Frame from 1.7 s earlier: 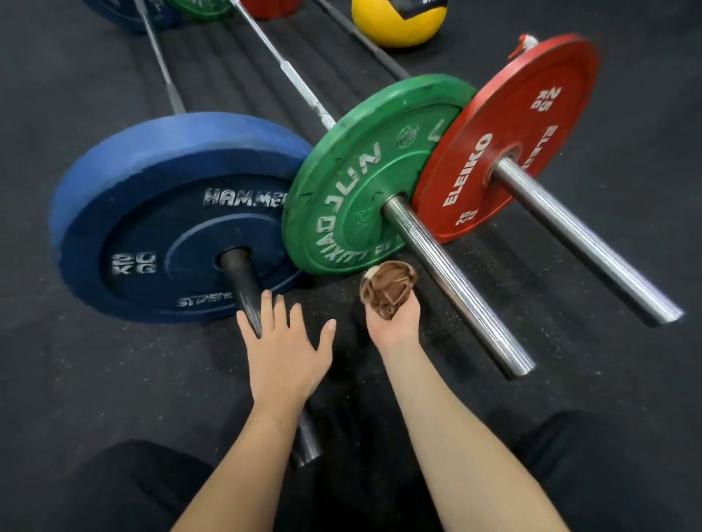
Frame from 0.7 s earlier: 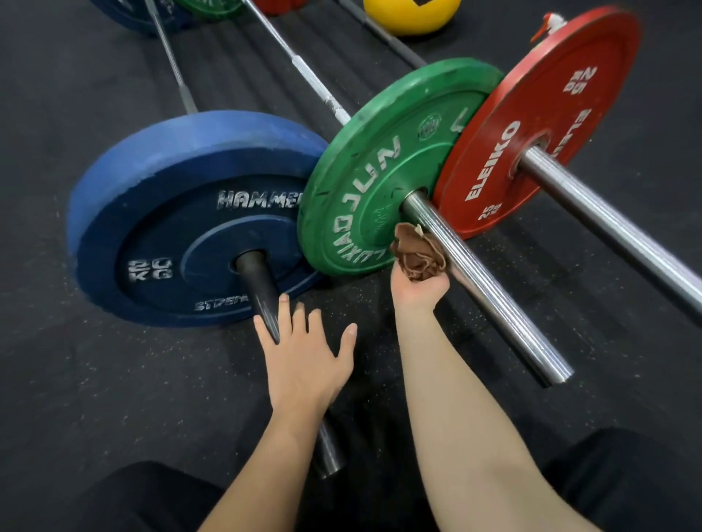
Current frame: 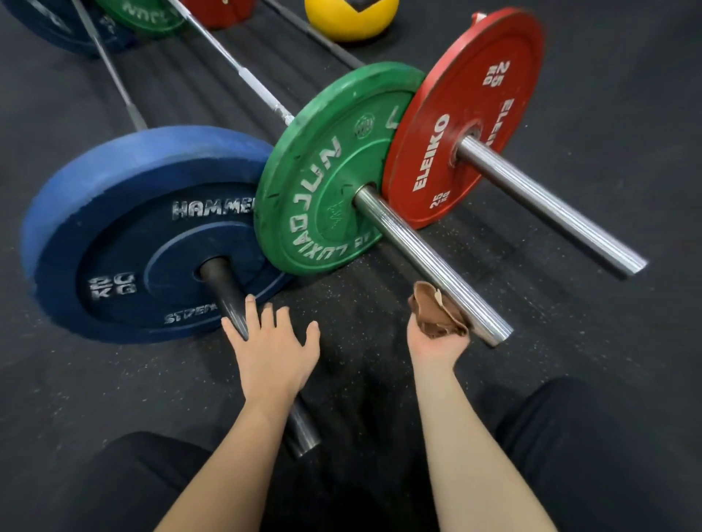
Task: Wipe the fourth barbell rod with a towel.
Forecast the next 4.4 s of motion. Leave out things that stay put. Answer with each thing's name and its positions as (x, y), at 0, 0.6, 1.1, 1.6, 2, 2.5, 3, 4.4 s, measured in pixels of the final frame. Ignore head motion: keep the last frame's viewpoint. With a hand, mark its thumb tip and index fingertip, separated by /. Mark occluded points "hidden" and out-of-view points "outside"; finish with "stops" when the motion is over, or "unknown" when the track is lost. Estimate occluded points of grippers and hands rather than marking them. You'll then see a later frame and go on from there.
brown towel: (438, 310) (414, 322) (405, 214) (425, 234) (460, 263) (475, 282) (428, 237) (400, 246)
right hand: (460, 308)/(449, 290) (436, 304)/(419, 305) (392, 196)/(401, 208) (401, 218)/(409, 234) (438, 247)/(445, 262) (456, 257)/(465, 282) (417, 224)/(424, 223) (422, 300)/(398, 265)

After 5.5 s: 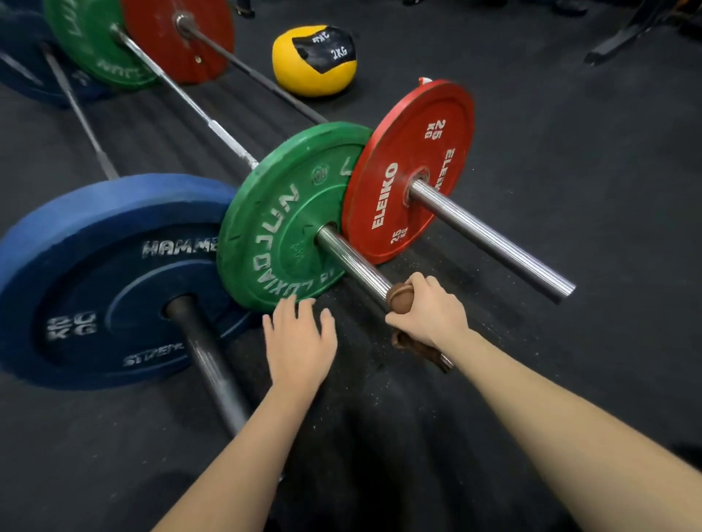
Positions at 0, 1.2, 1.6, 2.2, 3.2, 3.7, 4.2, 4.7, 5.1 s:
brown towel: (408, 313) (422, 195) (453, 216) (420, 199) (433, 213) (502, 256) (549, 285) (578, 255) (454, 196)
left hand: (322, 313)/(308, 306) (414, 265)/(363, 258) (418, 266)/(366, 258) (413, 269)/(361, 261) (413, 269)/(361, 263) (415, 271)/(364, 264) (418, 275)/(366, 265) (417, 273)/(365, 265) (415, 269)/(362, 262)
right hand: (385, 315)/(408, 291) (418, 198)/(428, 176) (451, 222)/(459, 199) (420, 205)/(430, 181) (439, 220)/(443, 191) (504, 269)/(514, 242) (544, 289)/(549, 258) (565, 241)/(576, 239) (441, 181)/(456, 190)

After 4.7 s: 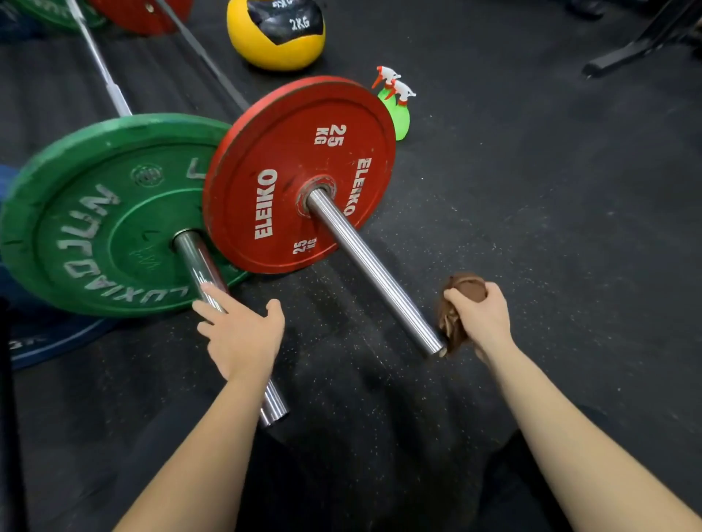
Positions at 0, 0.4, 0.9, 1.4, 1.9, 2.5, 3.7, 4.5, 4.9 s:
brown towel: (460, 307) (354, 213) (352, 230) (335, 236) (374, 274) (452, 354) (351, 213) (341, 212) (360, 231)
right hand: (446, 289)/(464, 287) (336, 196)/(362, 206) (334, 213)/(334, 231) (334, 203)/(332, 221) (361, 247)/(357, 269) (428, 311)/(440, 333) (338, 217)/(357, 213) (321, 217)/(352, 202) (333, 246)/(367, 232)

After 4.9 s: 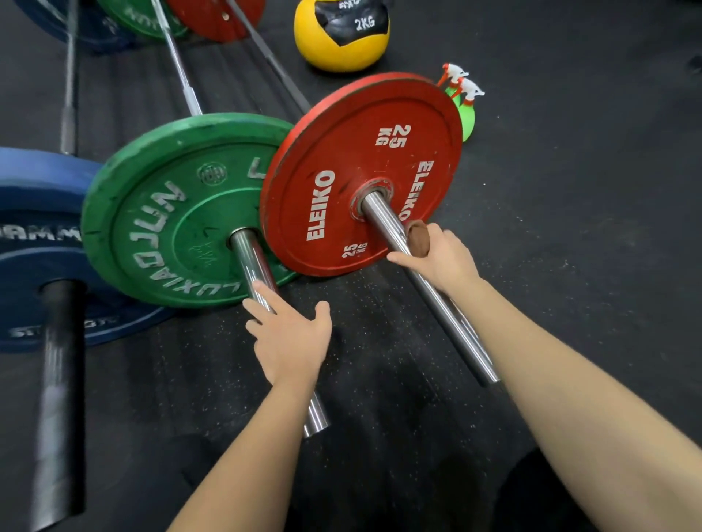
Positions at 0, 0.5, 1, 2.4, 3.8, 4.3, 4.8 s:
brown towel: (418, 239) (445, 263) (521, 380) (354, 263) (410, 275) (415, 276) (435, 308)
left hand: (318, 303)/(251, 284) (316, 301)/(254, 284) (316, 303)/(254, 286) (360, 251)/(338, 245) (417, 276)/(395, 261) (428, 277)/(404, 261) (446, 309)/(422, 291)
right hand: (388, 254)/(424, 240) (412, 265)/(443, 268) (467, 355)/(515, 362) (455, 288)/(464, 280) (460, 302)/(463, 294) (475, 310)/(481, 283) (495, 288)/(467, 294)

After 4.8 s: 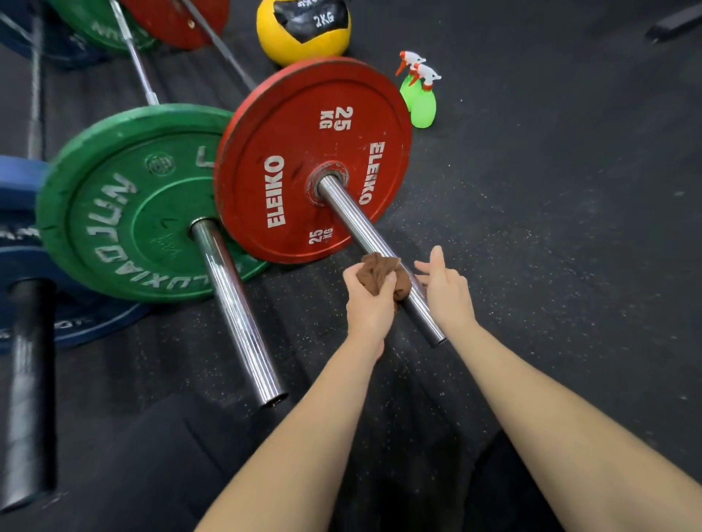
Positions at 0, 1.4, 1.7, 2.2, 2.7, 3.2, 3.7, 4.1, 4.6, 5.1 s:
brown towel: (383, 276) (370, 289) (384, 268) (363, 260) hidden hidden outside outside outside outside
left hand: (392, 276)/(370, 262) (378, 274)/(353, 263) (391, 268)/(377, 250) (366, 249)/(350, 244) unknown
right hand: (433, 251)/(416, 262) (424, 267)/(426, 294) (413, 271)/(419, 294) (403, 273)/(414, 279) unknown

